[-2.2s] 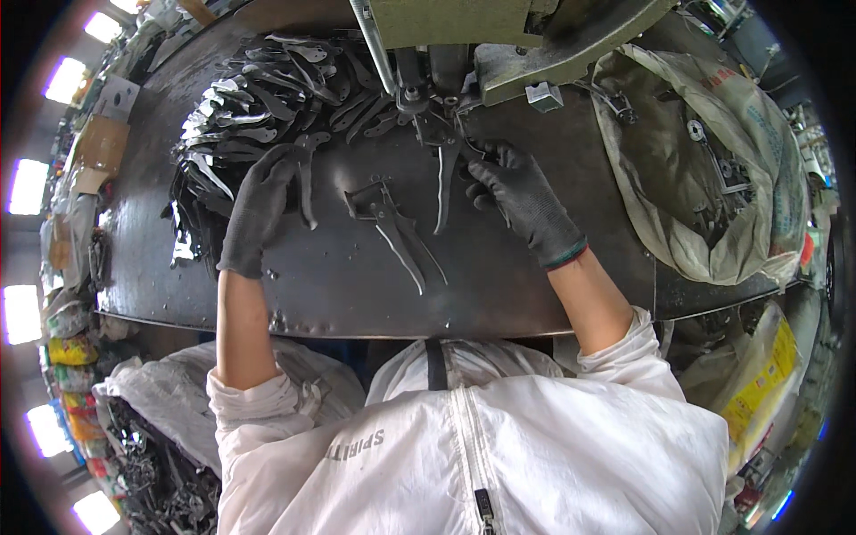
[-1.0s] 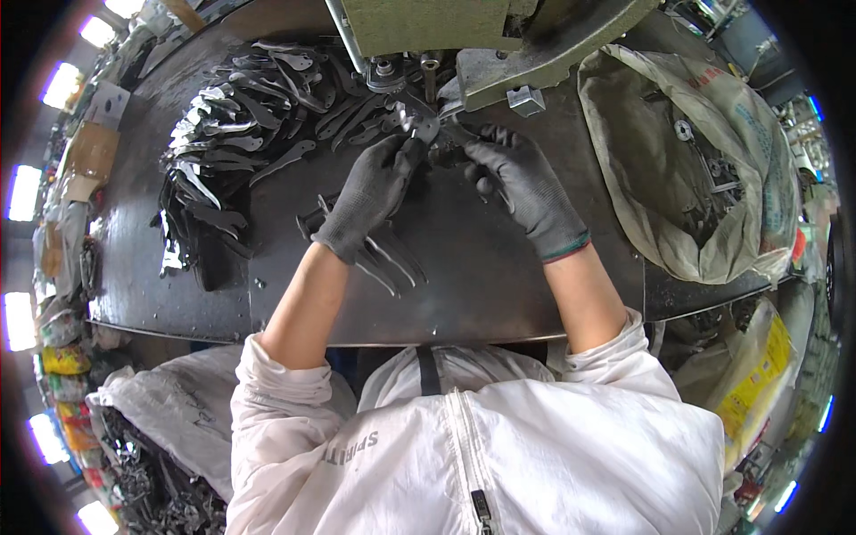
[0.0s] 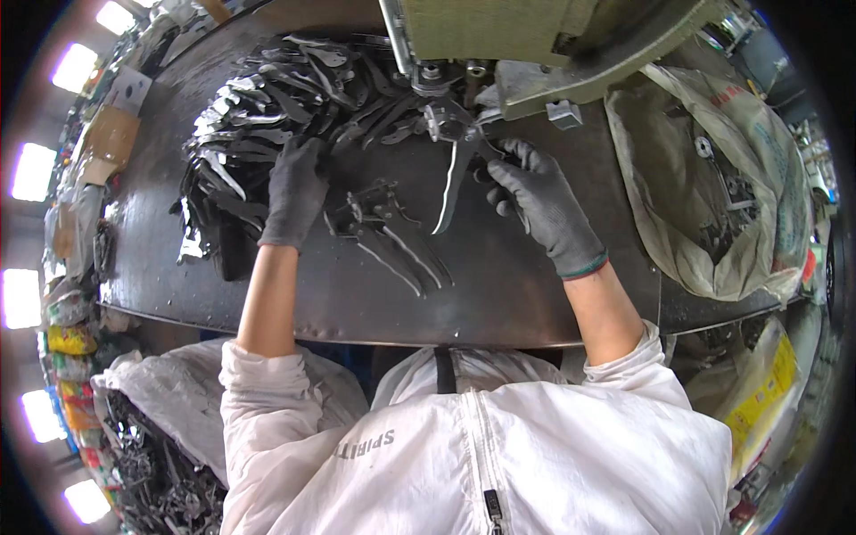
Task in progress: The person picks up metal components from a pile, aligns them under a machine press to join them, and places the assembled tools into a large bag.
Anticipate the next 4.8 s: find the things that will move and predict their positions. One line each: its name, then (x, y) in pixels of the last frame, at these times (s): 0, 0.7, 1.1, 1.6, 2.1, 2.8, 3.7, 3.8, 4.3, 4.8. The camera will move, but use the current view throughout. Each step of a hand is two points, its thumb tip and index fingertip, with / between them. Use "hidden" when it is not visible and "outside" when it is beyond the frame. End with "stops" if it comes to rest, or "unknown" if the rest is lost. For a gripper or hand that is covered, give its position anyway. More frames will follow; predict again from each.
curved metal handle: (455, 160) (434, 218) (423, 251) (423, 251) (423, 251) (423, 251) (423, 251) (423, 251) hidden hidden
curved metal handle: hidden (478, 153) (467, 172) (442, 175) (436, 181) (453, 140) (470, 170) (470, 172) (483, 213) hidden
metal jaw lever: hidden hidden hidden (674, 172) (634, 156) (498, 140) (502, 159) (496, 163) hidden hidden
curved metal handle: hidden hidden hidden hidden hidden hidden hidden (220, 204) (495, 165) (447, 147)
metal jaw lever: hidden hidden hidden (653, 172) (644, 165) (627, 152) (627, 152) (627, 152) (627, 152) (543, 137)
left hand: (320, 161)/(323, 146) (485, 195)/(487, 179) (460, 198)/(451, 201) (447, 197)/(436, 199) (445, 205)/(438, 205) (451, 156)/(456, 155) (251, 189)/(228, 181) (242, 200)/(225, 190) (460, 187)/(459, 161) (437, 170)/(440, 175)
right hand: (496, 164)/(487, 155) (491, 181)/(483, 170) (754, 224)/(761, 217) (684, 182)/(684, 168) (643, 194)/(644, 169) (493, 151)/(487, 144) (499, 166)/(493, 163) (491, 171)/(484, 168) (501, 162)/(495, 151) (558, 152)/(551, 141)

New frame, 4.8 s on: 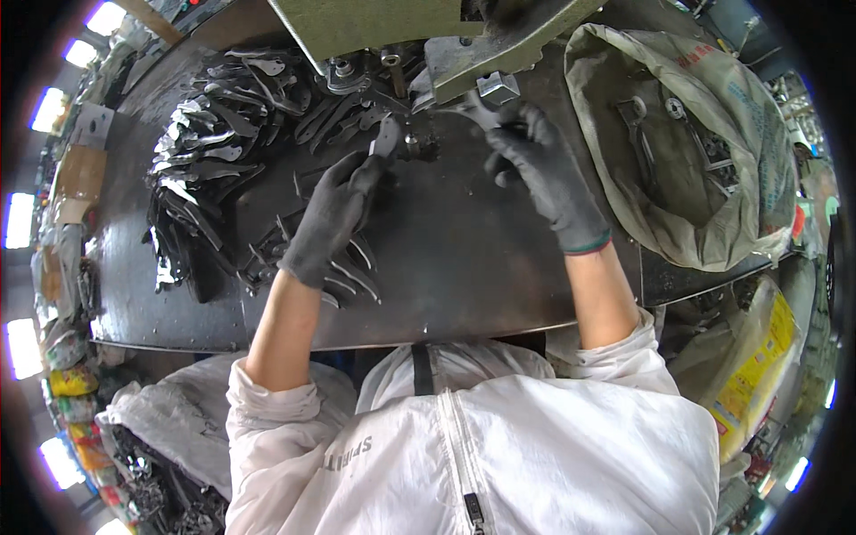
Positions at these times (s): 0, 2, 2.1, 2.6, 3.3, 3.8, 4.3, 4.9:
curved metal handle: (384, 140) hidden hidden hidden hidden (318, 225) (318, 225) hidden
curved metal handle: hidden (415, 157) (376, 169) (401, 135) (394, 128) (382, 162) (418, 170) (353, 275)
metal jaw lever: (639, 131) (639, 131) (645, 125) (448, 132) (405, 141) (414, 145) (440, 158) hidden
curved metal handle: hidden hidden hidden hidden hidden hidden (199, 249) (390, 176)
left hand: (376, 166)/(383, 171) (426, 168)/(434, 171) (383, 179)/(391, 185) (391, 149)/(396, 149) (397, 152)/(395, 161) (212, 240)/(183, 235) (203, 271)/(193, 258) (395, 190)/(389, 196)
right hand: (502, 128)/(495, 118) (508, 158)/(502, 144) (631, 139)/(632, 122) (455, 125)/(448, 131) (429, 151)/(425, 140) (431, 147)/(427, 142) (437, 164)/(433, 159) (672, 170)/(657, 157)

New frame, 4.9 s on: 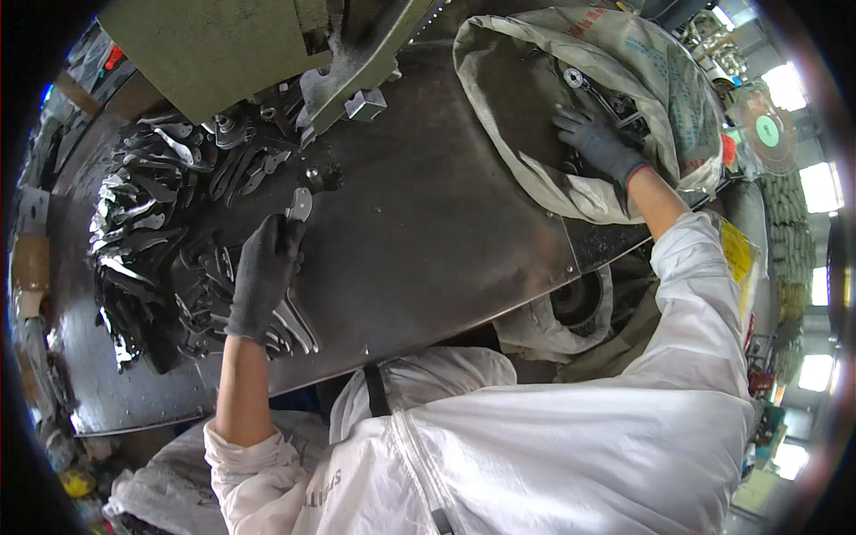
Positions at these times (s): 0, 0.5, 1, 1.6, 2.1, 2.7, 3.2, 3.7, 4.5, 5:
woven sack: (588, 114) (588, 114) (588, 114) (588, 114) (588, 114) (588, 114) (630, 101) (630, 100) (610, 100) (617, 106)
curved metal handle: (298, 211) (296, 173) (295, 162) (290, 189) (326, 210) hidden hidden hidden hidden hidden
metal jaw lever: hidden (366, 144) (330, 161) (335, 171) (365, 200) hidden hidden hidden hidden hidden
curved metal handle: hidden hidden hidden (178, 128) (188, 169) (271, 215) (250, 219) (251, 219) (252, 220) (252, 210)
bunch of metal parts: hidden hidden hidden hidden hidden hidden (667, 82) (670, 89) (652, 99) (643, 98)
left hand: (305, 223)/(302, 230) (291, 188)/(303, 191) (299, 188)/(308, 188) (186, 144)/(193, 131) (186, 193)/(179, 167) (290, 236)/(275, 227) (275, 238)/(263, 233) (282, 224)/(257, 212) (270, 227)/(257, 226) (270, 220)/(257, 216)
right hand: (578, 135)/(560, 127) (362, 135)/(350, 133) (319, 165)/(318, 169) (322, 164)/(323, 168) (339, 189)/(335, 192) (607, 85)/(624, 89) (681, 75)/(690, 76) (668, 82)/(677, 76) (651, 99)/(653, 85) (600, 111)/(596, 82)

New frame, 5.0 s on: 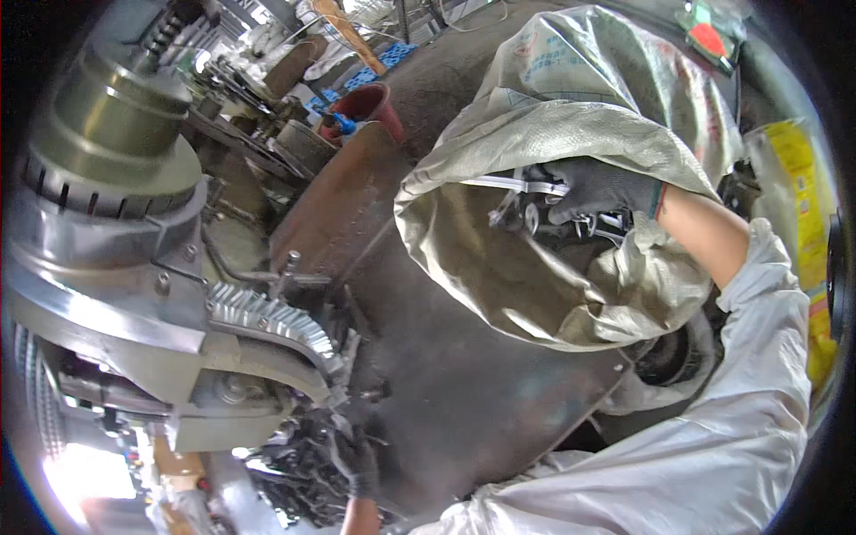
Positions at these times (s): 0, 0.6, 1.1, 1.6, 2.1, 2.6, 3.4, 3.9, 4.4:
woven sack: (568, 187) (565, 183) (561, 194) (540, 238) (528, 235) stops
curved metal handle: (342, 428) (341, 435) (348, 423) (348, 417) (348, 420) (355, 414) (351, 408) (340, 403) (357, 431)
metal jaw lever: hidden hidden hidden hidden hidden (471, 290) (367, 405) (367, 396) (376, 401)
bunch of metal parts: (555, 211) (580, 180) (522, 236) (387, 359) stops
left hand: (358, 431)/(348, 430) (358, 435)/(349, 435) (361, 430)/(347, 428) (359, 427)/(345, 421) (360, 427)/(346, 423) (366, 429)/(359, 427) (356, 420)/(366, 410) (359, 418)/(365, 407) (270, 425)/(269, 417)
right hand: (558, 206)/(539, 169) (592, 133)/(586, 118) (533, 201)/(523, 181) (596, 167)/(578, 156) (560, 266)/(546, 220) (504, 281)/(480, 272) (371, 406)/(369, 403) (372, 407)/(364, 395) (379, 406)/(375, 396)

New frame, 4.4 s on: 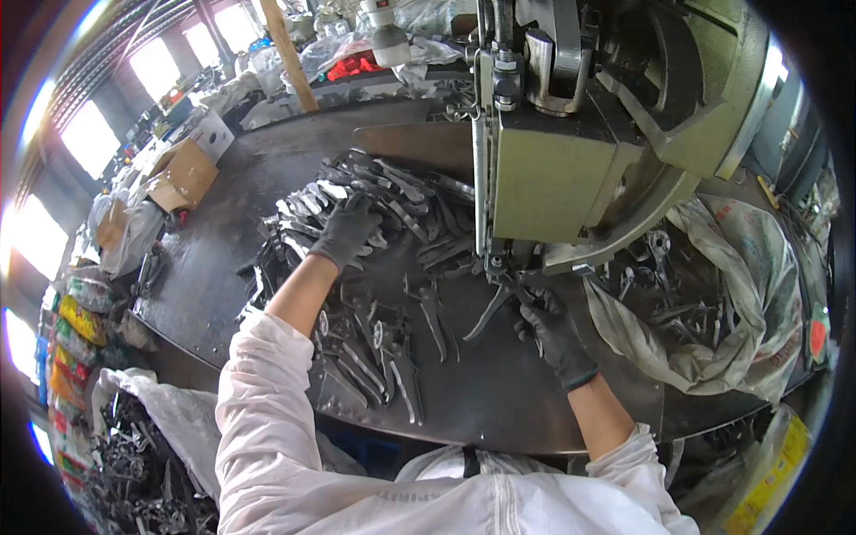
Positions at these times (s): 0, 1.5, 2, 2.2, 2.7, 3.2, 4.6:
curved metal handle: (490, 308) (456, 371) stops
metal jaw lever: (527, 301) (478, 373) (478, 373) (478, 373) (478, 373) (478, 373) hidden
curved metal handle: (364, 203) (484, 297) (498, 278) (499, 279) (493, 304) (497, 317) (489, 367)
metal jaw lever: hidden hidden (529, 289) (526, 295) (530, 299) (525, 310) hidden
curved metal handle: hidden hidden hidden hidden (344, 206) (340, 211) (502, 285)
left hand: (370, 230)/(375, 223) (483, 309)/(482, 309) (498, 291)/(502, 295) (488, 297)/(492, 292) (351, 226)/(354, 218) (337, 223)/(345, 209) (496, 298)/(497, 297)
right hand: (525, 307)/(522, 297) (564, 288)/(563, 280) (525, 298)/(522, 291) (524, 307)/(522, 297) (527, 303)/(524, 299) (517, 315)/(513, 308) (533, 290)/(524, 290)

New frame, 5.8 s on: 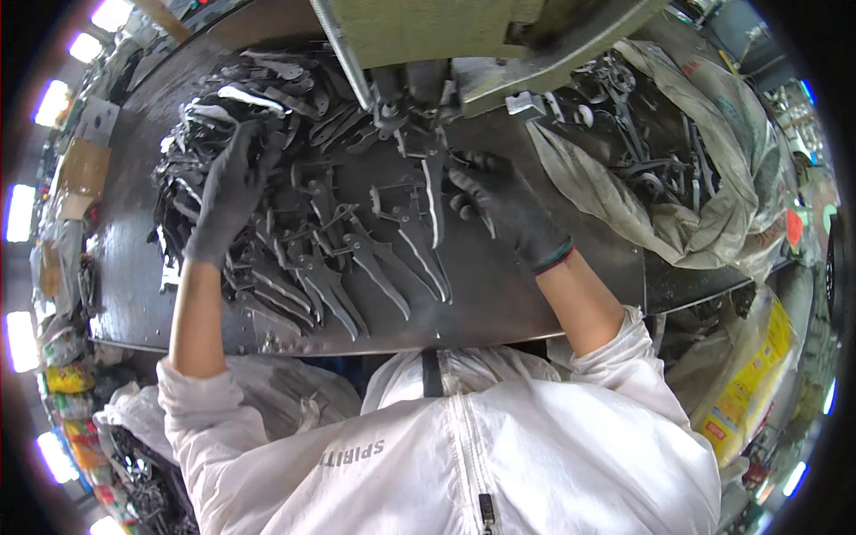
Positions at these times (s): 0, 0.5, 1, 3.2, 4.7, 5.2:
curved metal handle: (257, 140) (456, 170) (375, 197) hidden hidden hidden
curved metal handle: hidden hidden hidden (420, 171) (404, 179) (434, 189)
metal jaw lever: hidden hidden hidden hidden (447, 154) (465, 168)
curved metal handle: hidden hidden hidden hidden (206, 190) (301, 147)
left hand: (269, 158)/(265, 129) (463, 188)/(466, 180) (388, 206)/(377, 204) (416, 191)/(412, 182) (235, 192)/(224, 194) (309, 181)/(294, 166)
right hand: (453, 171)/(448, 175) (483, 107)/(472, 103) (528, 144)/(526, 122) (516, 114)/(514, 99) (442, 156)/(439, 153) (450, 170)/(443, 168)

